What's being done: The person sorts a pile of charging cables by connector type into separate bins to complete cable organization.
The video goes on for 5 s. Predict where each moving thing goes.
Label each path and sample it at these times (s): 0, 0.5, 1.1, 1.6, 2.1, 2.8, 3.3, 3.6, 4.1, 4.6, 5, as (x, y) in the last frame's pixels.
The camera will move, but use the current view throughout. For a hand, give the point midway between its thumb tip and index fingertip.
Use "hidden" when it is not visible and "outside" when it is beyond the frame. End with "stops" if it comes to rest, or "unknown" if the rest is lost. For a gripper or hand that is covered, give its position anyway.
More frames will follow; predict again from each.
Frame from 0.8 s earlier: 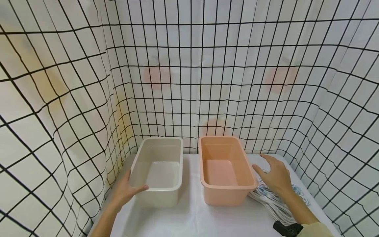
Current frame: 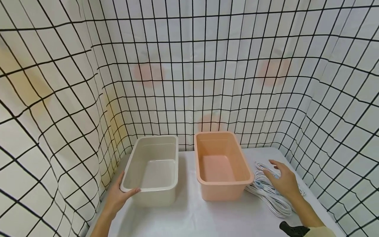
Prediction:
light blue coiled cable: hidden (259, 183) (259, 183) (261, 183) (269, 182) (267, 167) (257, 152) (249, 145) (238, 140) (226, 140) (214, 139)
right hand: (268, 165) (265, 178) (263, 184) (264, 183) (272, 181) (274, 168) (267, 153) (260, 146) (248, 142) (236, 140) (223, 139)

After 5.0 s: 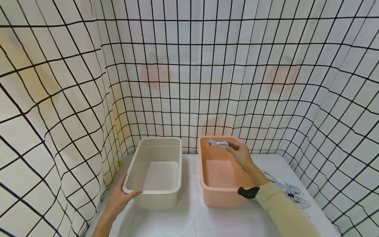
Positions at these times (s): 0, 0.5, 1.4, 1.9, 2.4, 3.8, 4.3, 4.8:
light blue coiled cable: (219, 143) (207, 141) (179, 138) (174, 169) stops
right hand: (228, 144) (213, 141) (186, 137) (180, 140) (183, 142) (198, 143) (203, 143) (208, 142)

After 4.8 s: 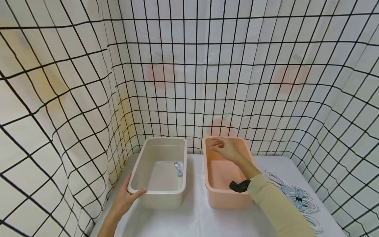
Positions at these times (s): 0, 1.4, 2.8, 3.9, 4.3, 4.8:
right hand: (213, 143) (238, 145) (276, 164) (291, 188) (292, 196) (292, 198)

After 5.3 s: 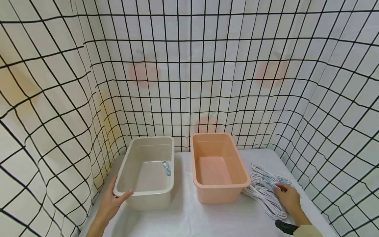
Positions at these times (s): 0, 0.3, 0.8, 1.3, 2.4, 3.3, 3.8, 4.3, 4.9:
light blue bundled cable: (273, 184) (276, 180) (269, 168) (263, 156) (237, 145) (207, 140) (188, 140) (167, 138) (150, 163)
right hand: (277, 186) (278, 182) (274, 168) (268, 156) (241, 145) (212, 141) (193, 141) (172, 137) (165, 144)

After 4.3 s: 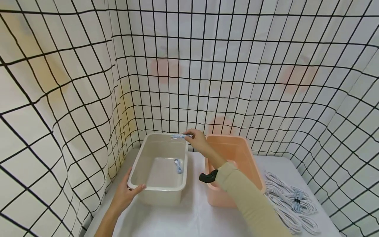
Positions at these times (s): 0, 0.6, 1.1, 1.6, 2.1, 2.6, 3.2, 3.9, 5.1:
light blue bundled cable: (182, 136) (164, 160) stops
right hand: (187, 136) (180, 142) (182, 144) (188, 145) (193, 145) (199, 146) (208, 144) (223, 145) (253, 149)

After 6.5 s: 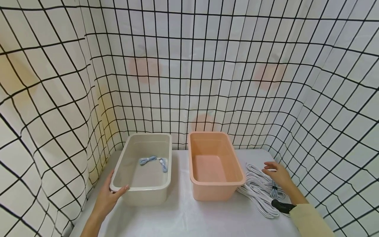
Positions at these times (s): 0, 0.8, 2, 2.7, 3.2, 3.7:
blue cable with black strap: (275, 189) (275, 189) (272, 186) (269, 174) (260, 162) (251, 155)
right hand: (265, 166) (279, 185) (279, 188) (275, 176) (266, 164) (257, 156)

